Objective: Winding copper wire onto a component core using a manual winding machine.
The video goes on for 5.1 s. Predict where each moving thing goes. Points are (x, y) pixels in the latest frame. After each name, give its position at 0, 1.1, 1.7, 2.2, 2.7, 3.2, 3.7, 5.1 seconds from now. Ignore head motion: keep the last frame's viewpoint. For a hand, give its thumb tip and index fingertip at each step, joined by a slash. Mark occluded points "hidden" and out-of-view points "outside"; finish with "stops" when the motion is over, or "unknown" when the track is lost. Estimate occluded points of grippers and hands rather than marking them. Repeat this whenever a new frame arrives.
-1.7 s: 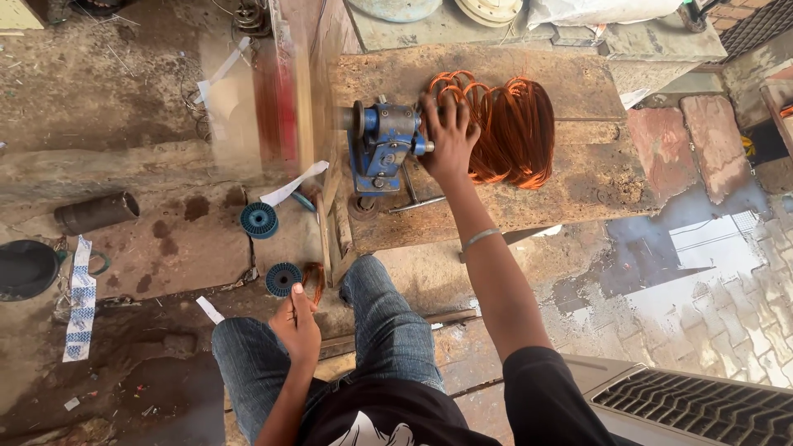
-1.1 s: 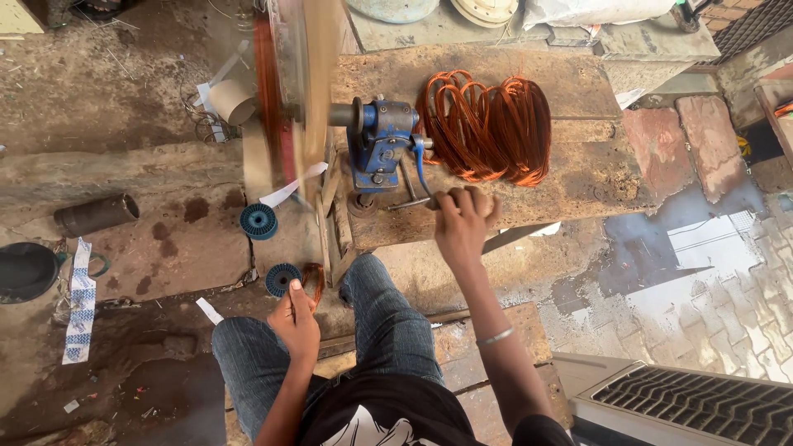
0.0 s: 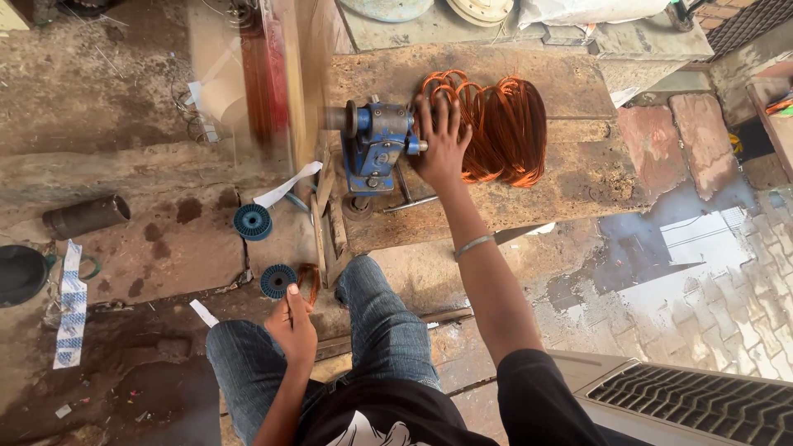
blue crank with black grip: (424, 131) (444, 125) (424, 122) (416, 175) (414, 191) stops
wooden winding arm with cylindrical formers: (305, 114) (304, 115) (305, 117) (311, 119) (308, 136) (308, 132) (295, 141) (295, 141)
copper wire coil: (258, 84) (257, 98) (255, 84) (266, 101) (257, 132) (254, 126) hidden (249, 127)
left hand: (293, 290)/(309, 312) (290, 289)/(305, 315) (280, 276)/(286, 309) (286, 234)/(293, 270) (281, 245)/(305, 272) (248, 225)/(248, 214) (272, 131)/(264, 129) (209, 98)/(219, 87)
right hand: (401, 156)/(424, 96) (445, 88)/(474, 60) (418, 144)/(414, 77) (399, 187)/(418, 158) (363, 193)/(443, 111) (339, 159)/(335, 141) (266, 110)/(207, 58) (236, 73)/(226, 69)

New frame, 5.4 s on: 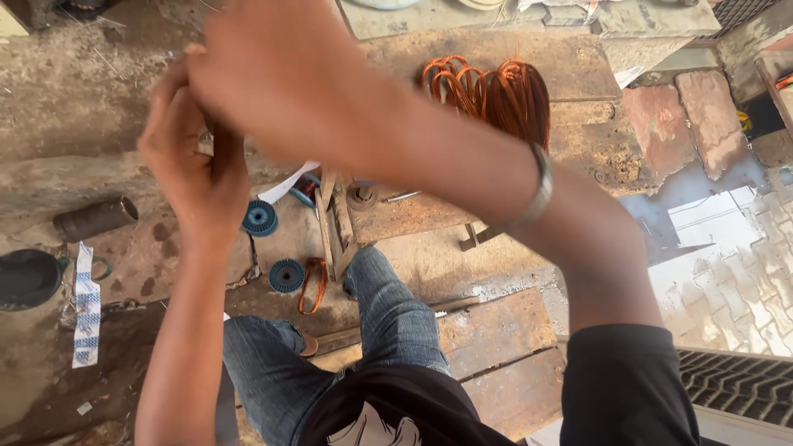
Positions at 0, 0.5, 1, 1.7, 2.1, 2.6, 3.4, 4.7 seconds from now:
wooden winding arm with cylindrical formers: (316, 135) (316, 135) (316, 135) (314, 131) (309, 136) (307, 100) stops
copper wire coil: (268, 123) (268, 123) (268, 123) (268, 123) (254, 138) (248, 115) (329, 259) (345, 236)
left hand: (223, 100)/(235, 84) (278, 166)/(263, 166) (303, 303)/(305, 261) (242, 160)/(252, 158) (259, 77)/(265, 86) (269, 24)/(246, 65) (319, 211)/(315, 231) (332, 221)/(352, 209)
right hand: (241, 95)/(246, 95) (432, 245)/(409, 263) (397, 300)/(388, 281) (368, 138)/(368, 131) (292, 174)/(278, 182) (270, 155)/(251, 153) (350, 223)/(343, 228) (380, 206)/(370, 201)

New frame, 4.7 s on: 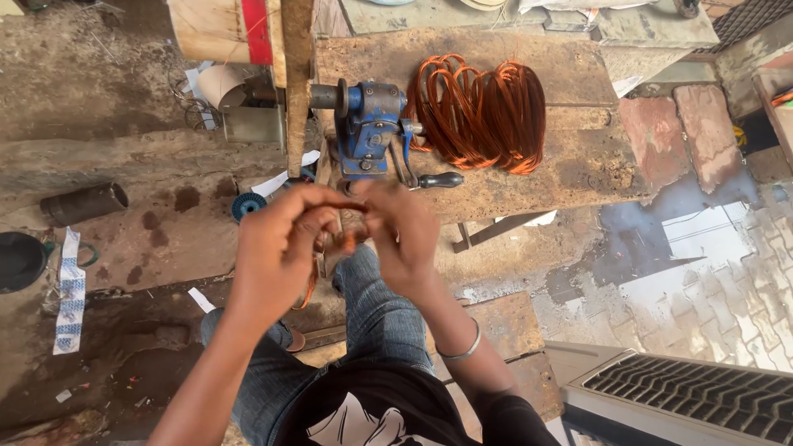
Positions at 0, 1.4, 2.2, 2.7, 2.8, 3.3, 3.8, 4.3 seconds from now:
blue crank with black grip: (424, 181) (424, 181) (411, 179) (423, 175) (426, 174) (443, 158) (451, 108) (429, 76)
wooden winding arm with cylindrical formers: (296, 94) (296, 94) (294, 97) (306, 103) stops
copper wire coil: (337, 228) (331, 240) (472, 123) stops
copper wire coil: hidden hidden hidden hidden hidden hidden (261, 105) (261, 82)
left hand: (325, 213)/(345, 202) (223, 190)/(239, 167) (228, 74)/(210, 45) (286, 261)/(308, 276) (288, 266)/(309, 284) (294, 265)/(314, 290) stops
right hand: (375, 200)/(364, 194) (425, 267)/(422, 274) (411, 186)/(417, 171) (422, 178)/(426, 171) (427, 176)/(430, 174) (467, 137)/(462, 148) (486, 52)/(473, 73) (431, 69)/(440, 51)

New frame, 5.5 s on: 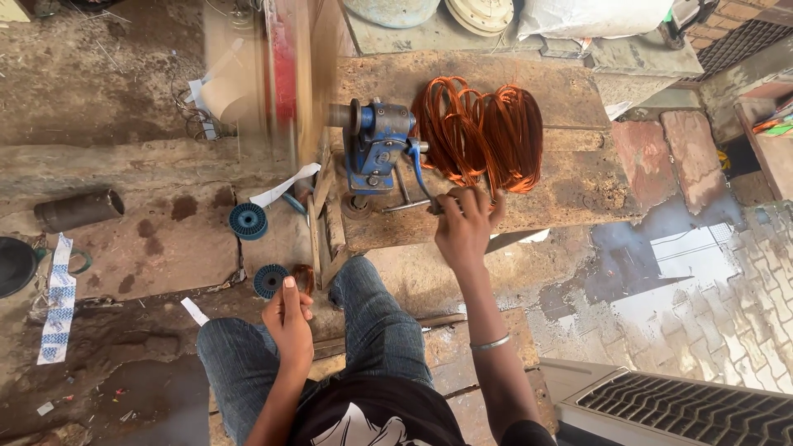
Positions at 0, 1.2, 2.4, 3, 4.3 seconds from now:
blue crank with black grip: (434, 202) (432, 109) (454, 164) (436, 92) (450, 163)
copper wire coil: (266, 84) (273, 102) (274, 105) (270, 108) (270, 112)
right hand: (446, 203)/(443, 201) (435, 144)/(431, 84) (465, 134)/(478, 143) (430, 115)/(453, 57) (458, 129)/(472, 135)

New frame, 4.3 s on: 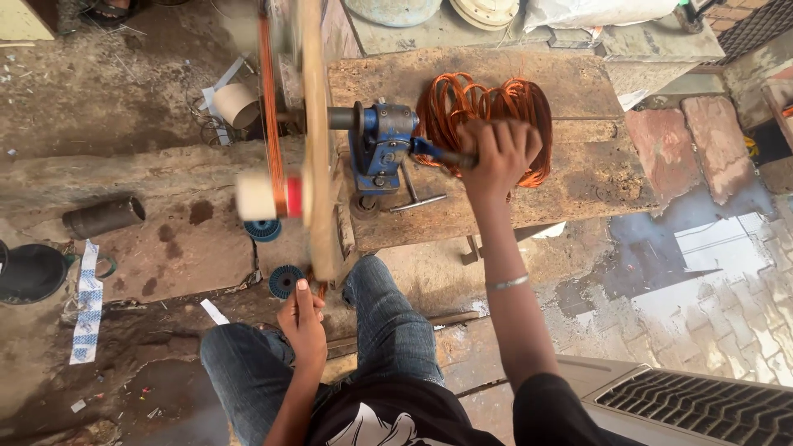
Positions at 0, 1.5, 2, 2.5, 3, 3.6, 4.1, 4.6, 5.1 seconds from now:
blue crank with black grip: (454, 159) (439, 199) (455, 140) (430, 95) (420, 166) (451, 195) (456, 99) (431, 126) (423, 186)
copper wire coil: (271, 114) (269, 113) (270, 116) (268, 126) (264, 115) (269, 108) (267, 111) (261, 137) (262, 105)
right hand: (460, 124)/(476, 129) (445, 199)/(449, 195) (461, 104)/(482, 89) (424, 135)/(445, 74) (403, 181)/(422, 148) (463, 181)/(462, 184) (452, 94)/(486, 54) (427, 148)/(440, 96) (425, 198)/(433, 187)

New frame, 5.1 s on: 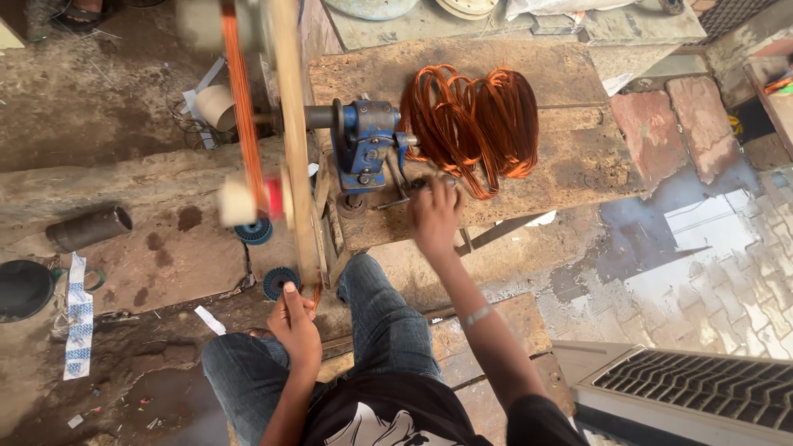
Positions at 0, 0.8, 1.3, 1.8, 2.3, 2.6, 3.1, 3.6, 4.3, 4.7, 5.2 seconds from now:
blue crank with black grip: (411, 183) (446, 120) (419, 97) (409, 166) (440, 187) (447, 135) (413, 93) (406, 165) (437, 149) (426, 80) (408, 151)
copper wire coil: (244, 111) (255, 119) (252, 110) (246, 133) (249, 114) (256, 120) (242, 96) (246, 139) (244, 133) (242, 99) (241, 106)
right hand: (414, 196)/(422, 184) (454, 78)/(456, 75) (425, 124)/(431, 65) (421, 193)/(417, 159) (443, 162)/(454, 176) (455, 95)/(463, 85) (413, 107)/(423, 57) (392, 182)/(410, 157) (444, 114)/(456, 114) (431, 90)/(443, 38) (406, 168)/(409, 124)

